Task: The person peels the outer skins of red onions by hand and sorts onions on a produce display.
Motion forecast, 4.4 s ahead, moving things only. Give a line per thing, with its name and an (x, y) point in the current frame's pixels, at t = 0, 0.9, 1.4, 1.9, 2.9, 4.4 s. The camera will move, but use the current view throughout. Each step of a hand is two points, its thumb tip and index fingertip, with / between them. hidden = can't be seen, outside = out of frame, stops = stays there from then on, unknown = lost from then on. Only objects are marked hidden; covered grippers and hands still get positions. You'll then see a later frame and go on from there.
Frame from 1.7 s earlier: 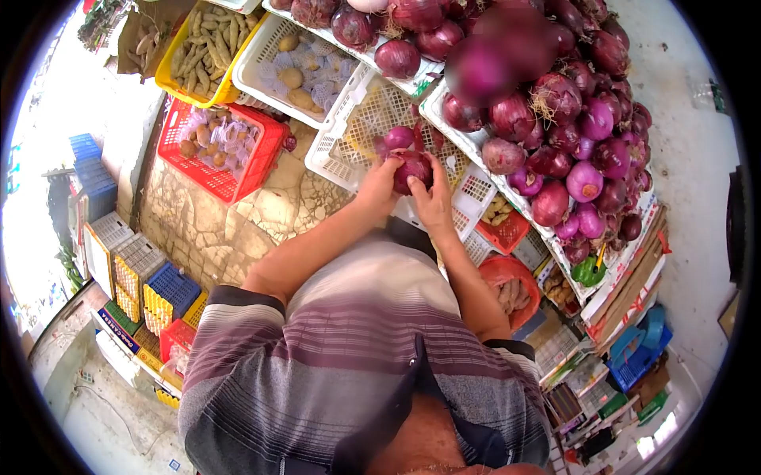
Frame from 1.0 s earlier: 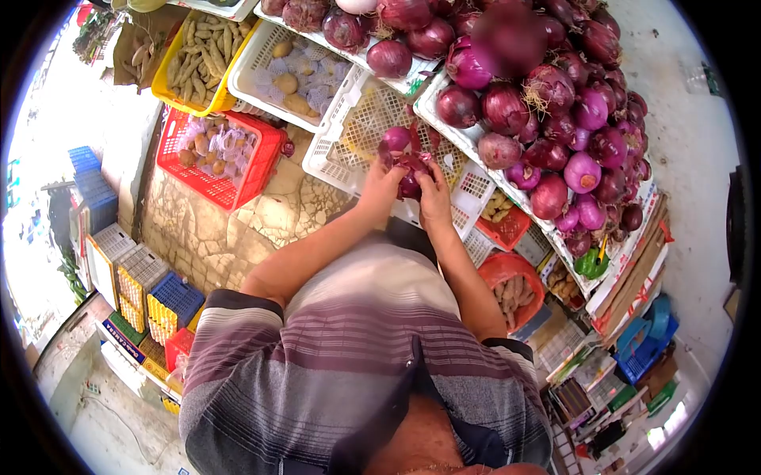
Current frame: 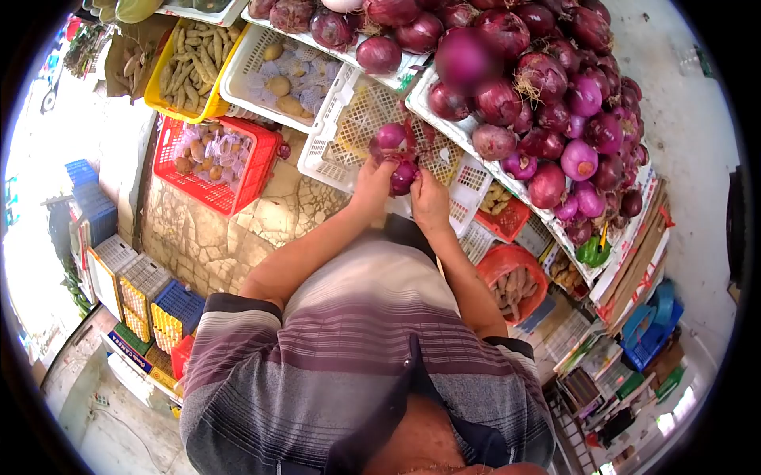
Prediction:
red onion: (402, 176) (402, 179) (399, 177) (403, 176) (406, 185) (420, 173)
left hand: (393, 162)/(398, 154) (391, 162)/(396, 155) (385, 158)/(394, 154) (391, 161)/(396, 152) (402, 176)/(403, 160) (407, 166)/(409, 160)
right hand: (416, 179)/(417, 168) (432, 174)/(432, 170) (445, 182)/(442, 175) (413, 180)/(417, 165) (416, 164)/(407, 159) (431, 174)/(439, 152)

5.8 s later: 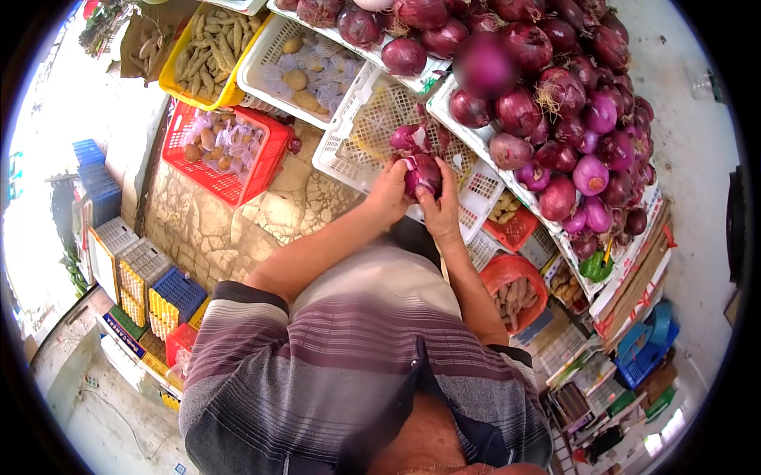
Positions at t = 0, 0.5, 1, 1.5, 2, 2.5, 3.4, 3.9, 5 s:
left hand: (410, 162)/(421, 155) (406, 161)/(413, 156) (414, 172)/(413, 159) (415, 165)/(418, 151) (424, 161)/(437, 164) (427, 174)/(434, 156) (429, 179)/(428, 157) (421, 167)/(423, 161) (417, 174)/(423, 161)
right hand: (419, 190)/(437, 159) (428, 177)/(433, 158) (439, 175)/(431, 162) (431, 181)/(438, 161) (437, 193)/(454, 170) (434, 176)/(443, 160) (412, 189)/(443, 163) (434, 176)/(436, 164) (441, 175)/(441, 170)

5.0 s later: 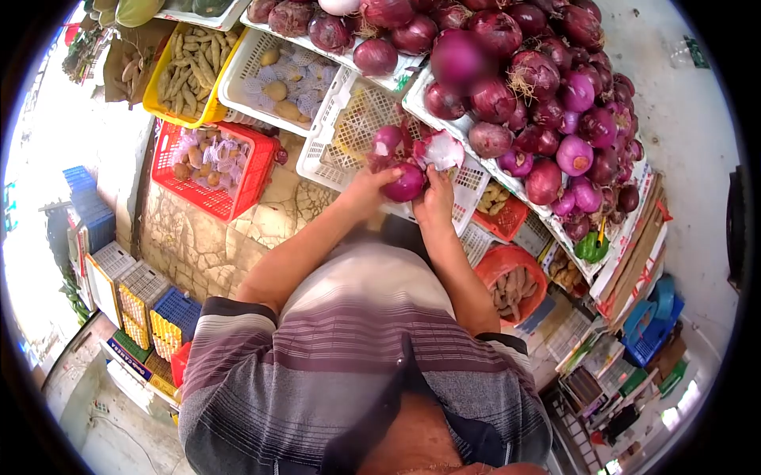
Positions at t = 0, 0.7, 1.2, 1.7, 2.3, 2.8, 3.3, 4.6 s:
red onion: (404, 182) (413, 193) (415, 189) (409, 200) (414, 204) (417, 210) (427, 199) (420, 189)
left hand: (397, 171)/(403, 158) (412, 179)/(407, 177) (420, 203)/(411, 174) (409, 183)/(410, 180) (411, 185)/(413, 180) (415, 186)/(417, 179) (404, 164)/(401, 156) (409, 177)/(413, 164)
right hand: (423, 170)/(423, 166) (435, 174)/(430, 167) (435, 170)/(426, 167) (431, 171)/(420, 171) (438, 181)/(420, 180) (435, 183)/(418, 183) (450, 175)/(430, 169) (440, 174)/(426, 171)

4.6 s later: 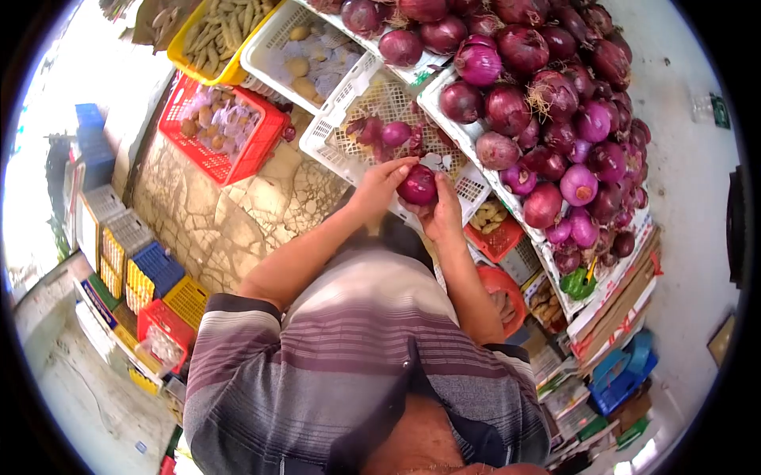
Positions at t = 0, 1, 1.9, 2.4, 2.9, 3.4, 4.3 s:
red onion: (417, 185) (450, 202) (471, 220) (467, 216) (471, 221) (468, 223) (460, 217)
left hand: (409, 170)/(415, 159) (445, 185)/(448, 175) (422, 168)/(430, 171) (450, 216)/(451, 197) (459, 220)/(456, 204) (453, 212)/(450, 207) (446, 204)/(442, 203)
right hand: (440, 173)/(427, 169) (452, 200)/(455, 176) (465, 232)/(484, 196) (481, 221)/(479, 193) (492, 216)/(476, 196) (477, 224)/(475, 197) (477, 214)/(467, 195)

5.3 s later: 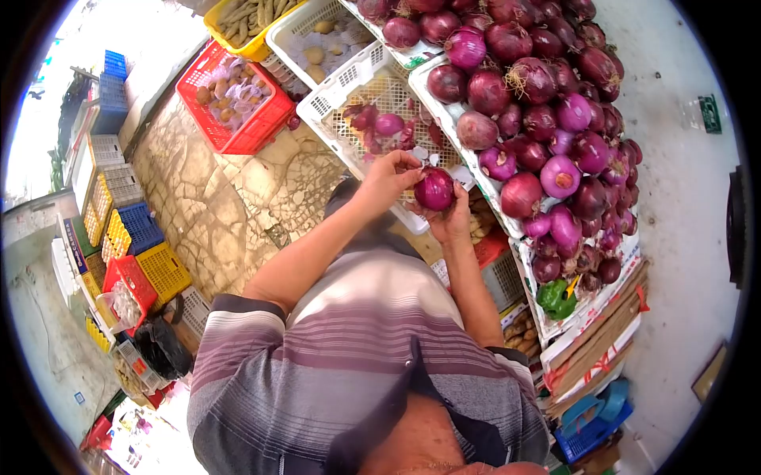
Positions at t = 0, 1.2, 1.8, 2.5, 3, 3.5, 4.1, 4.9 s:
red onion: (434, 189) (424, 194) (421, 193) (413, 183) (414, 182) (416, 180) (415, 183) (415, 189)
left hand: (420, 173)/(420, 164) (413, 178)/(422, 170) (409, 166)/(415, 161) (424, 204)/(418, 167) stops
right hand: (455, 182)/(431, 174) (448, 185)/(421, 179) (446, 183)/(420, 175) (434, 178)/(433, 172) stops

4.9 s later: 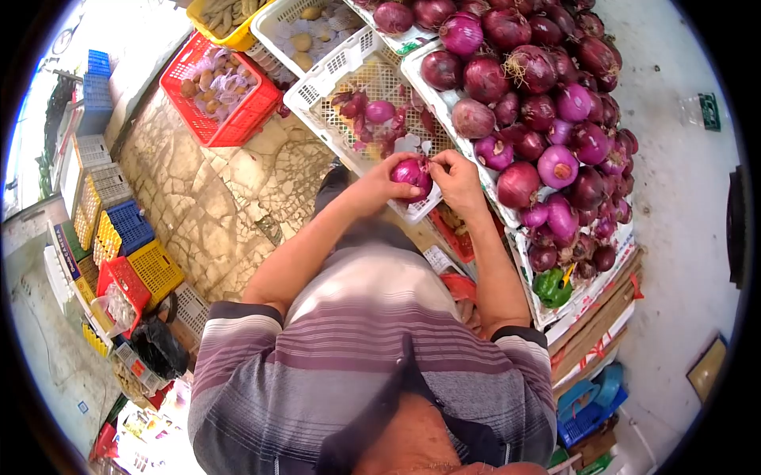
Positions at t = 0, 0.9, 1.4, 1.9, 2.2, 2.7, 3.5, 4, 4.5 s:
red onion: (410, 180) (400, 166) (410, 155) (407, 169) (418, 165) (396, 159) (393, 166) (397, 175) (393, 173)
left hand: (417, 193)/(419, 161) (388, 147)/(410, 153) (399, 144)/(408, 136) (409, 152)/(414, 143) (431, 169)/(429, 146) (387, 129)/(397, 130) (388, 127)/(402, 134) (402, 137)/(405, 136) (404, 136)/(407, 147)
right hand: (432, 166)/(433, 163) (455, 171)/(450, 162) (409, 181)/(416, 176) (411, 198)/(406, 193) (402, 201)/(411, 200) (420, 181)/(431, 159) (432, 179)/(435, 166) (415, 165)/(416, 158) (411, 165)/(411, 159)

